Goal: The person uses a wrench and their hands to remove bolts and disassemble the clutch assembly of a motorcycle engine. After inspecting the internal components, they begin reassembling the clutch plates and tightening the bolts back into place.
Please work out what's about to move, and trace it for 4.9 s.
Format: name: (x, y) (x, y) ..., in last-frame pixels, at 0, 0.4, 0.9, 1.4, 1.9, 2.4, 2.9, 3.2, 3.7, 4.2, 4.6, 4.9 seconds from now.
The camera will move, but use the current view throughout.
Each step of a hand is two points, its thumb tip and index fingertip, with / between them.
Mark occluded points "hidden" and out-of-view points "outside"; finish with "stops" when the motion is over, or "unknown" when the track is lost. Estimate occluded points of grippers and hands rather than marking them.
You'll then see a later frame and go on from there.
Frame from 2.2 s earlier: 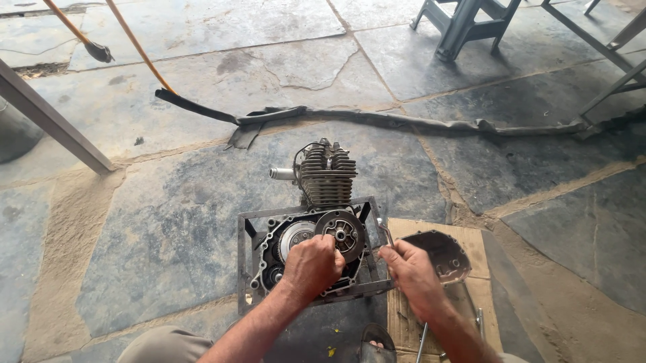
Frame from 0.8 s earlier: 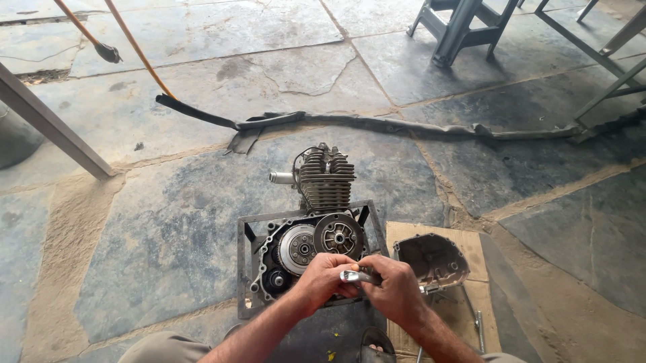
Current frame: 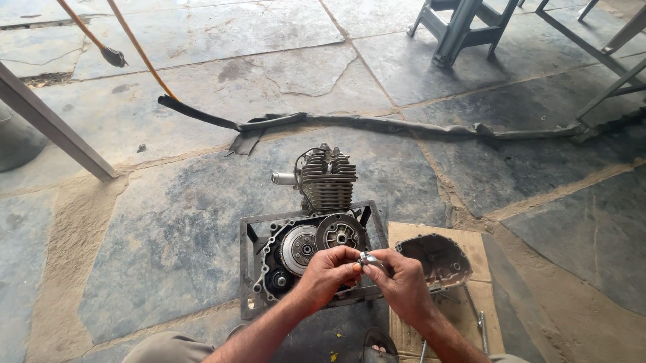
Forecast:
silver ring wrench: (378, 264) (381, 265) (391, 266) (386, 267) (384, 265) (381, 264) (382, 265) (383, 266) (380, 267) (418, 264) (420, 290) (421, 314)
small dark clutch bolt: (359, 262) (362, 265) (364, 273) (361, 275) (360, 275) (359, 274) (360, 277) (360, 278) hidden hidden hidden hidden
left hand: (359, 264)/(364, 261) (366, 271)/(365, 264) (370, 279)/(368, 271) (365, 281)/(362, 272) (366, 280)/(361, 272) (363, 281)/(361, 274) (361, 284)/(357, 276) (363, 283)/(357, 278) (365, 278)/(358, 281) (362, 273)/(354, 266) (354, 267)/(345, 255) (352, 270)/(344, 255)
right hand: (365, 267)/(366, 258) (368, 267)/(369, 268) (376, 269)/(376, 276) (374, 276)/(372, 274) (372, 265)/(374, 282) (371, 265)/(370, 281) (372, 279)/(368, 277) (371, 279)/(367, 277) (371, 272)/(371, 280) (409, 271)/(405, 272) (421, 297)/(419, 302) (428, 321)/(420, 319)

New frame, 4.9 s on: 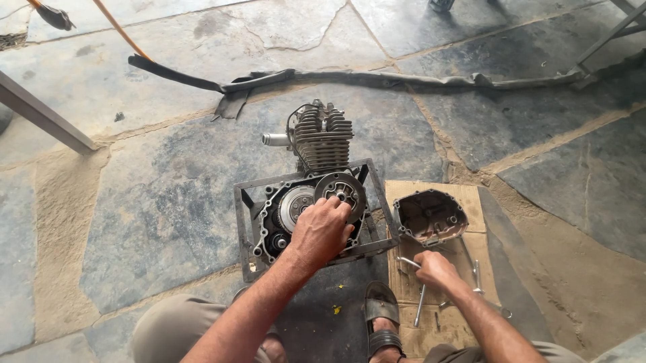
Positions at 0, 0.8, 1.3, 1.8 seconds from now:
silver ring wrench: (418, 266) (426, 272) (429, 281) (431, 279)
left hand: (351, 228)/(342, 213) (349, 225)/(340, 210) (352, 245)/(349, 221) (349, 248)/(347, 221)
right hand: (424, 272)/(417, 271) (429, 275)/(425, 271) (425, 287)/(421, 282) (433, 286)/(426, 281)

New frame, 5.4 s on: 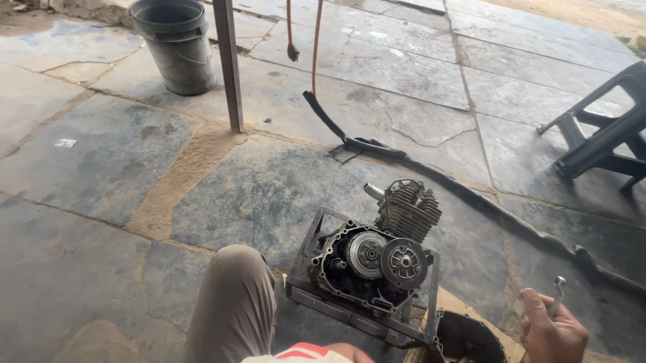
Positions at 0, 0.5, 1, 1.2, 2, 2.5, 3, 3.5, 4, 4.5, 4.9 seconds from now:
silver ring wrench: (552, 308) (513, 305) (445, 319) (423, 328) (481, 290) (494, 298) (492, 299) (476, 301) (466, 309) (463, 316) (460, 319)
right hand: (529, 292)/(525, 297) (504, 300)/(500, 305) (446, 297)/(437, 302) (431, 301)/(419, 305) (451, 278)/(455, 281) (485, 280)/(484, 282) (489, 289)/(484, 290) (476, 295)/(468, 294) (469, 295)/(460, 293) stops

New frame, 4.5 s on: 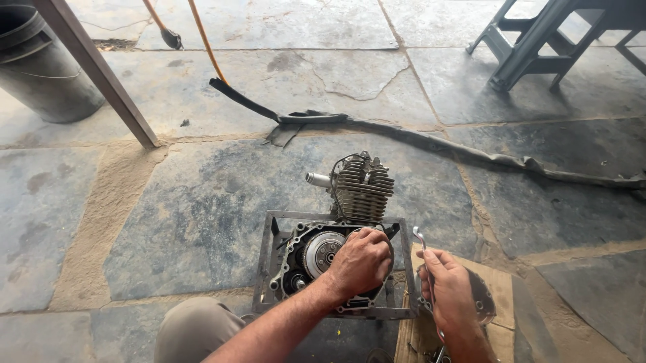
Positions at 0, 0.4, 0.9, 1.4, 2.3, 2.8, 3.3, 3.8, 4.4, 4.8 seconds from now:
silver ring wrench: (429, 277) (427, 280) (427, 283) (427, 284) (422, 282) (419, 280) (417, 278) (416, 282) stops
right hand: (428, 253)/(418, 254) (425, 253)/(416, 254) (425, 255)/(415, 256) (423, 255)/(414, 256) (419, 255)/(411, 256) (414, 257)/(406, 258) (408, 256)/(402, 258) (404, 257)/(399, 258) stops

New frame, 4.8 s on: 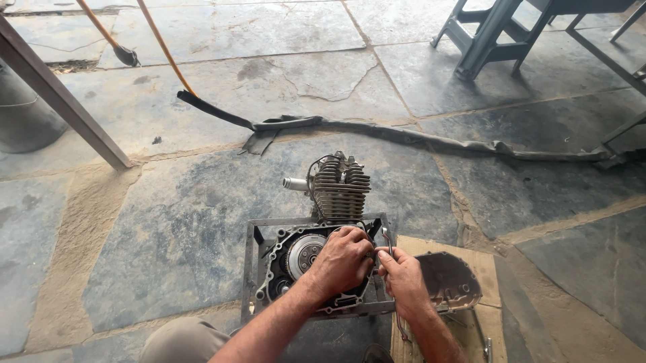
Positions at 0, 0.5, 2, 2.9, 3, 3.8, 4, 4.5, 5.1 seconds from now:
silver ring wrench: (395, 279) (394, 280) (394, 280) (393, 283) (393, 281) (389, 270) (387, 271) (388, 266) (390, 276)
left hand: (369, 261)/(369, 252) (371, 259)/(372, 246) (370, 259)/(366, 253) (359, 253)/(357, 250) (359, 253)/(357, 248) (373, 255)/(366, 251) (369, 254)/(362, 252) (363, 258)/(360, 248) (377, 280)/(376, 268)
right hand: (382, 253)/(376, 252) (383, 254)/(376, 251) (384, 255)/(378, 252) (383, 256)/(377, 251) (383, 255)/(377, 250) (382, 247)/(372, 242) (377, 253)/(369, 244) (371, 265)/(367, 254) (378, 287)/(374, 279)

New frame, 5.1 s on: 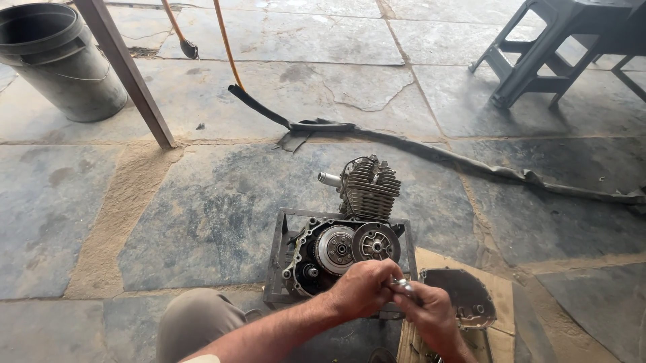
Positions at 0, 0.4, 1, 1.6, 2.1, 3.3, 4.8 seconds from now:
silver ring wrench: (409, 289) (464, 285) outside (484, 342) outside (437, 257) (444, 269)
left hand: (396, 290)/(397, 278) (374, 279)/(383, 242) (361, 273)/(369, 221) (358, 265)/(369, 221) (365, 270)/(385, 220) (369, 297)/(376, 258) (362, 256)/(370, 254)
right hand: (396, 299)/(391, 291) (445, 289)/(443, 283) outside (475, 343)/(469, 339) (583, 334)/(574, 331) (418, 248)/(418, 245) (427, 260)/(429, 252)

